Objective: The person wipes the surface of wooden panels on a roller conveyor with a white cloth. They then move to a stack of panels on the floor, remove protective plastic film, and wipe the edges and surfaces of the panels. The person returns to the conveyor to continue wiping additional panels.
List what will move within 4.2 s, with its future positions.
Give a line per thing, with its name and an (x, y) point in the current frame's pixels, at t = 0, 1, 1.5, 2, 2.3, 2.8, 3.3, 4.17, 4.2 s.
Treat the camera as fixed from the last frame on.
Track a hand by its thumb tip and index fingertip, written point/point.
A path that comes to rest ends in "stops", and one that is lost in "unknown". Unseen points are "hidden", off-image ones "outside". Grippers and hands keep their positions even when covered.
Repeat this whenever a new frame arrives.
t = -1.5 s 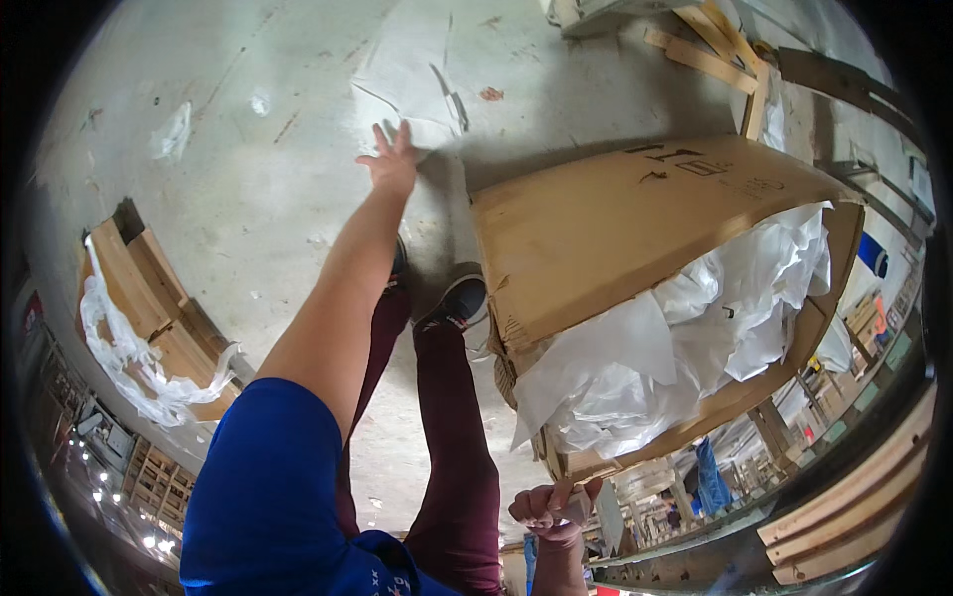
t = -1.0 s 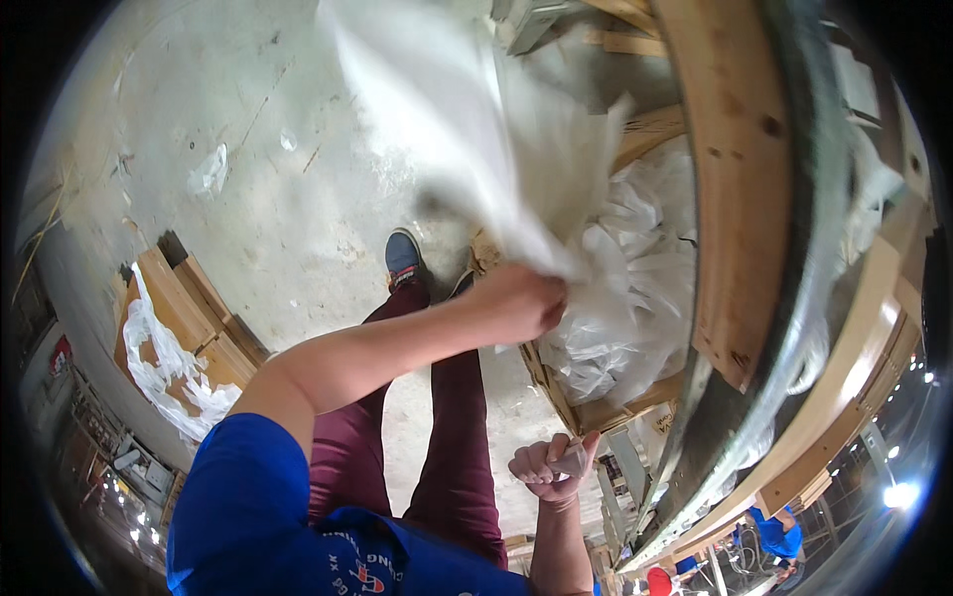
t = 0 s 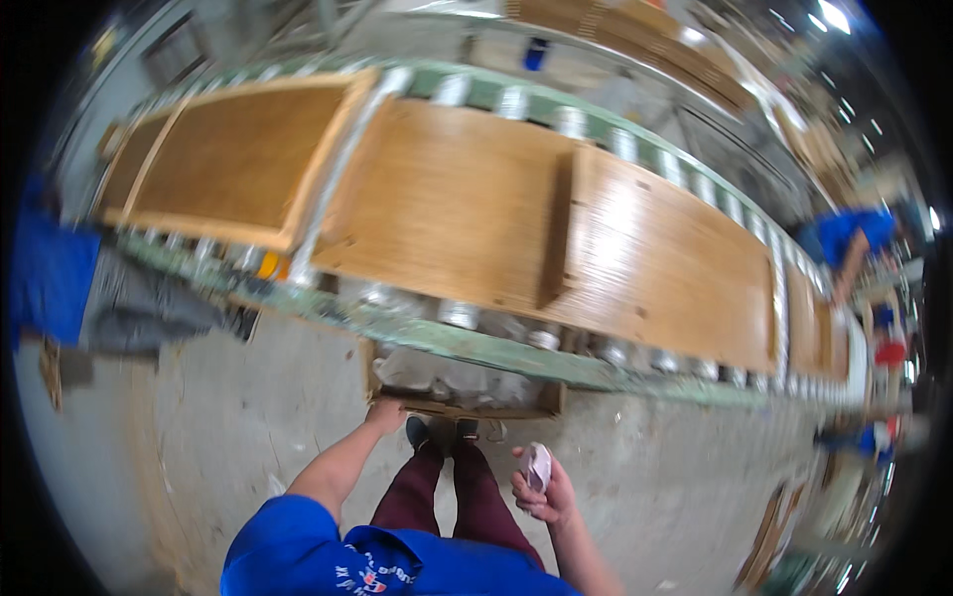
small white cloth: (538, 466) (732, 508) (765, 466) (796, 406) (818, 392) (829, 384) (828, 409) (809, 301) (809, 300)
long wooden panel with cross battens: (573, 231) (683, 270) (735, 294) (751, 296) (751, 299) (768, 305) stops
left hand: (409, 410)/(405, 408) (593, 251)/(577, 236) (685, 303)/(680, 276) (719, 318)/(719, 293) (724, 326)/(722, 296) (780, 301)/(778, 283) (802, 413)/(806, 407) (786, 339)/(789, 322) (786, 339)/(790, 322)
right hand: (548, 452)/(516, 453) (737, 506)/(734, 497) (770, 466)/(769, 454) (800, 404)/(800, 394) (818, 396)/(819, 385) (833, 386)/(830, 377) (831, 409)/(829, 400) (812, 299)/(807, 301) (812, 299)/(807, 301)

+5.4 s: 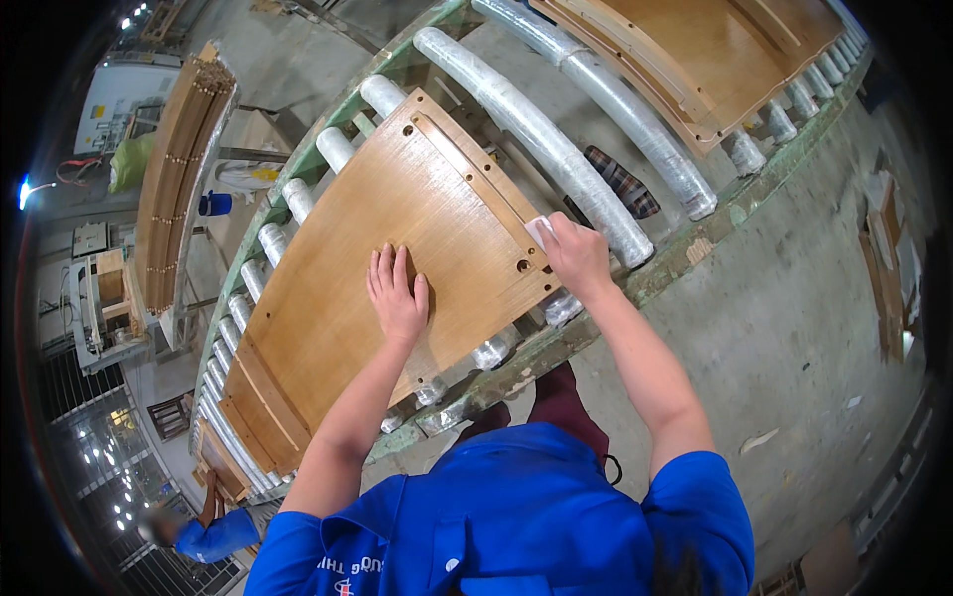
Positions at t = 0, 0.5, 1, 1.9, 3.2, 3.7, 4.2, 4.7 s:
small white cloth: (539, 229) (574, 197) (438, 86) (459, 107) (567, 225) (588, 251) (526, 335) (307, 372)
left hand: (419, 275)/(402, 247) (424, 276)/(404, 247) (431, 276)/(411, 249) (431, 273)/(411, 247) (428, 267)/(408, 243) (430, 266)/(409, 241) (282, 390)/(269, 383) (302, 422)/(294, 410)
right hand: (538, 225)/(555, 235) (583, 187)/(570, 195) (430, 76)/(441, 75) (448, 99)/(467, 96) (561, 216)/(579, 218) (583, 248)/(601, 252) (536, 327)/(502, 314) (304, 364)/(305, 369)

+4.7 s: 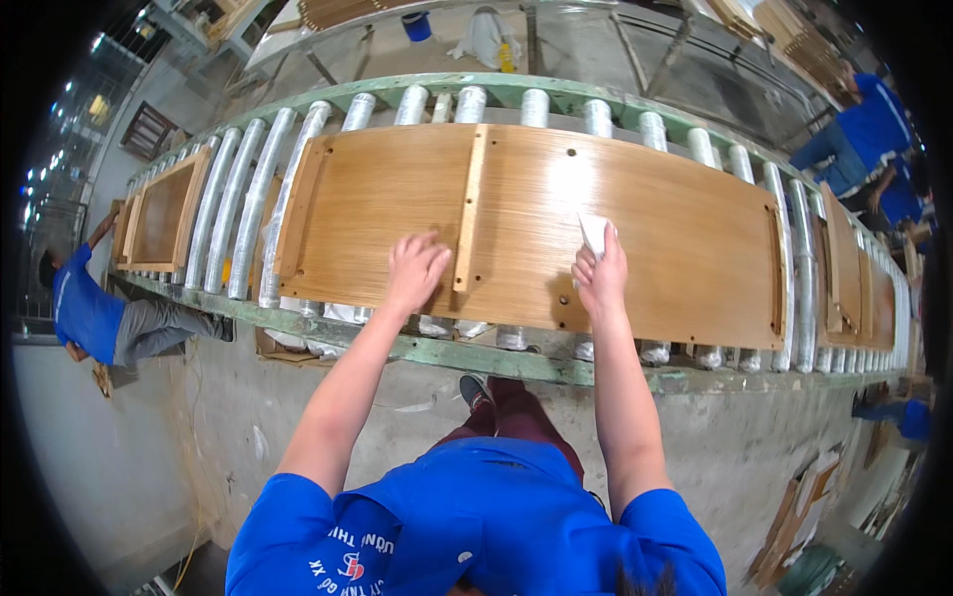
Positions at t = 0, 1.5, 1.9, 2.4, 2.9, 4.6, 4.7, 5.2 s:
small white cloth: (594, 234) (478, 294) (519, 209) (508, 136) (505, 145) (498, 326) (500, 326) (295, 228)
left hand: (450, 261)/(441, 241) (427, 239)/(417, 212) (425, 244)/(415, 216) (427, 249)/(417, 220) (428, 248)/(419, 219) (419, 243)/(412, 215) (413, 242)/(408, 215) (390, 230)/(390, 222)
right hand: (613, 227)/(591, 230) (482, 291)/(484, 300) (529, 201)/(522, 203) (506, 130)/(514, 141) (506, 138)/(514, 150) (503, 315)/(504, 318) (509, 317)/(506, 316) (297, 222)/(305, 224)

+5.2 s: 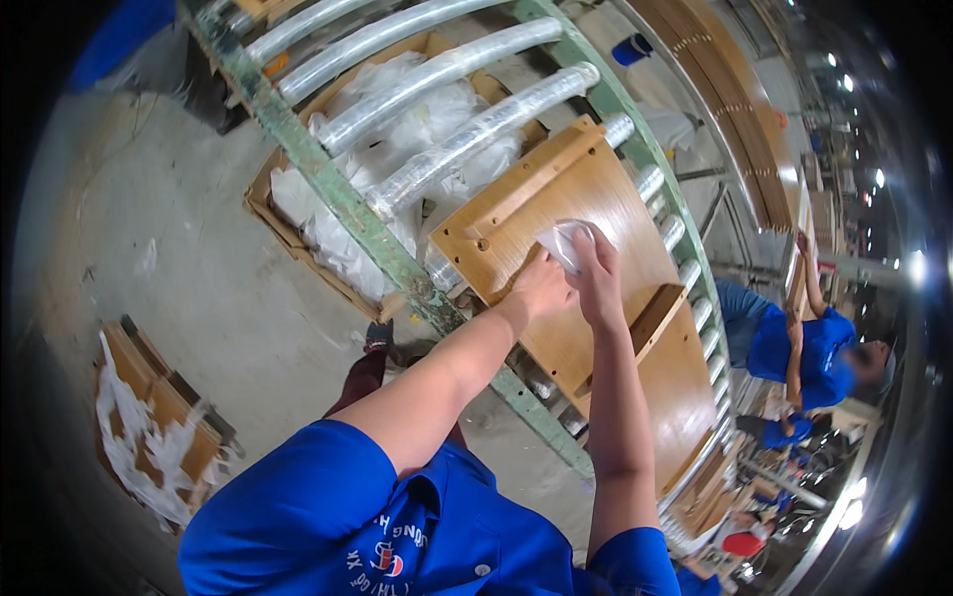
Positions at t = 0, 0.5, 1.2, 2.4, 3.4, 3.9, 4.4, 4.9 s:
small white cloth: (564, 243) (503, 216) (589, 154) (603, 143) (550, 173) (514, 197) (476, 229) (473, 240)
left hand: (578, 299)/(574, 283) (587, 308)/(593, 286) (583, 306)/(590, 280) (585, 310)/(592, 283) (583, 305)/(589, 282) (400, 356)/(405, 348) (292, 375)/(293, 372) (284, 353)/(287, 351)
right hand: (586, 256)/(573, 250) (506, 204)/(519, 207) (582, 137)/(594, 145) (601, 127)/(612, 138) (547, 158)/(560, 169) (516, 183)/(527, 193) (478, 212)/(493, 224) (476, 232)/(491, 244)

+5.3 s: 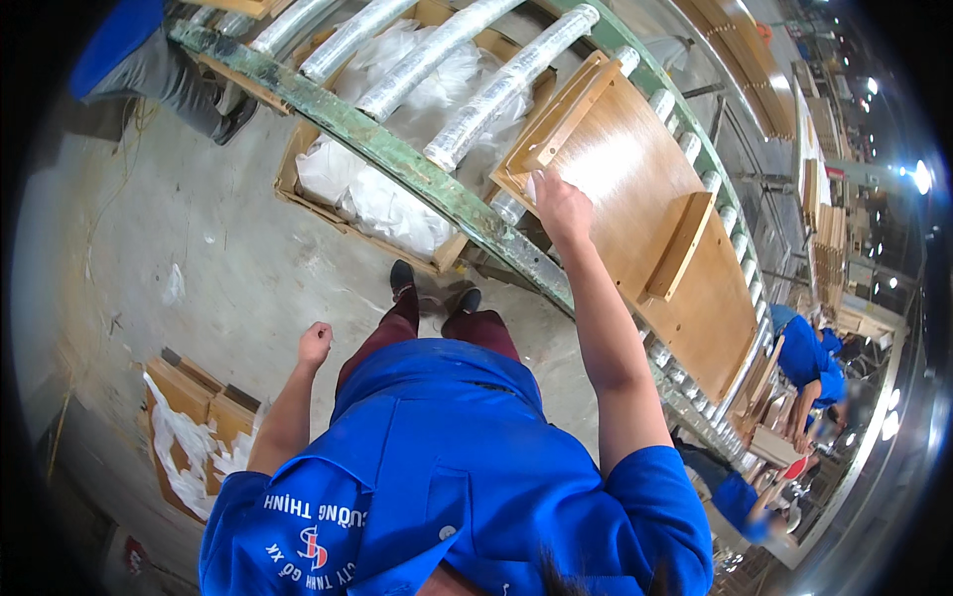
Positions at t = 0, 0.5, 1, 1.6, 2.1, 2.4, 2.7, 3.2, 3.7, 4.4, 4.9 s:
small white cloth: (533, 186) (547, 198) (613, 267) (628, 288) (661, 330) (669, 341) (669, 343) (690, 369) (694, 380) (707, 398) (711, 404)
left hand: (330, 325)/(332, 326) (325, 304)/(326, 304) (345, 287)/(345, 285) (367, 284)/(367, 283) (420, 286)/(416, 283) (452, 289)/(444, 286) (462, 285)/(451, 281) (494, 298)/(481, 292) (523, 307)/(509, 302) (538, 308)/(524, 302) (548, 313)/(532, 309)
right hand: (536, 175)/(546, 185) (552, 189)/(559, 202) (622, 259)/(621, 272) (639, 283)/(633, 295) (673, 328)/(664, 333) (680, 340)/(670, 344) (680, 341)/(671, 345) (700, 370)/(691, 371) (704, 381)/(695, 383) (716, 401)/(708, 401) (718, 407)/(710, 408)

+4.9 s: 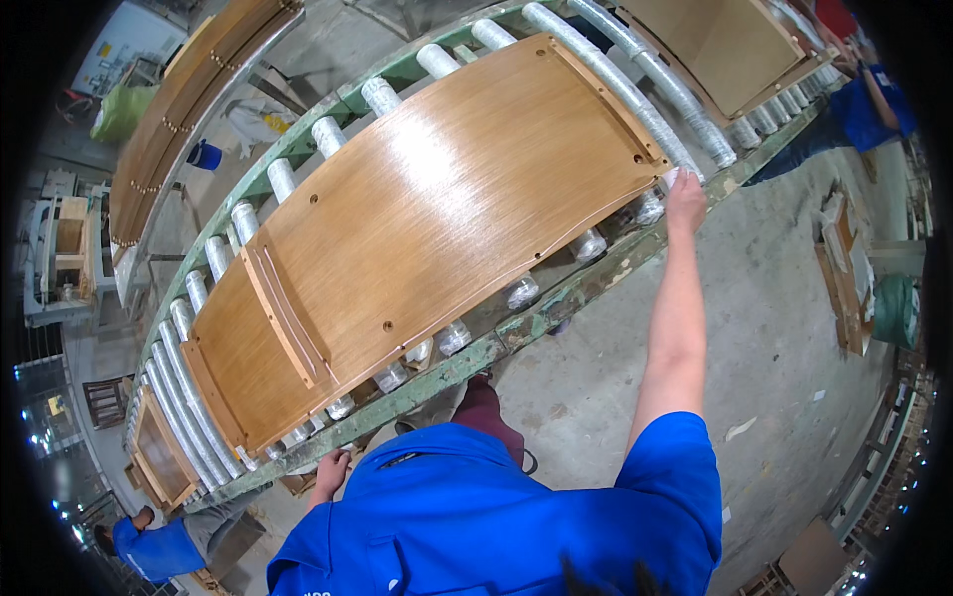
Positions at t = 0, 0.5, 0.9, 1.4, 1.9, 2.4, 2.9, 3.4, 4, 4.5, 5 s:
small white cloth: (673, 176) (697, 229) (695, 377) (729, 502) (743, 550) (719, 573) (760, 542) (835, 471) (881, 388) (885, 384) (882, 333)
left hand: (348, 453)/(350, 453) (363, 460)/(357, 466) (418, 474)/(422, 473) (513, 525)/(509, 523) (679, 522)/(673, 514) (724, 515)/(720, 506) (789, 446)/(783, 446) (820, 335)/(815, 330) (844, 310)/(839, 307) (867, 309)/(864, 307) (856, 287)/(854, 284)
right hand: (681, 166)/(682, 177) (700, 222)/(688, 213) (705, 382)/(696, 367) (736, 504)/(734, 492) (748, 550)/(751, 539) (722, 575)/(730, 565) (759, 546)/(766, 538) (834, 474)/(840, 465) (881, 391)/(883, 383) (885, 386)/(888, 377) (883, 331)/(883, 326)

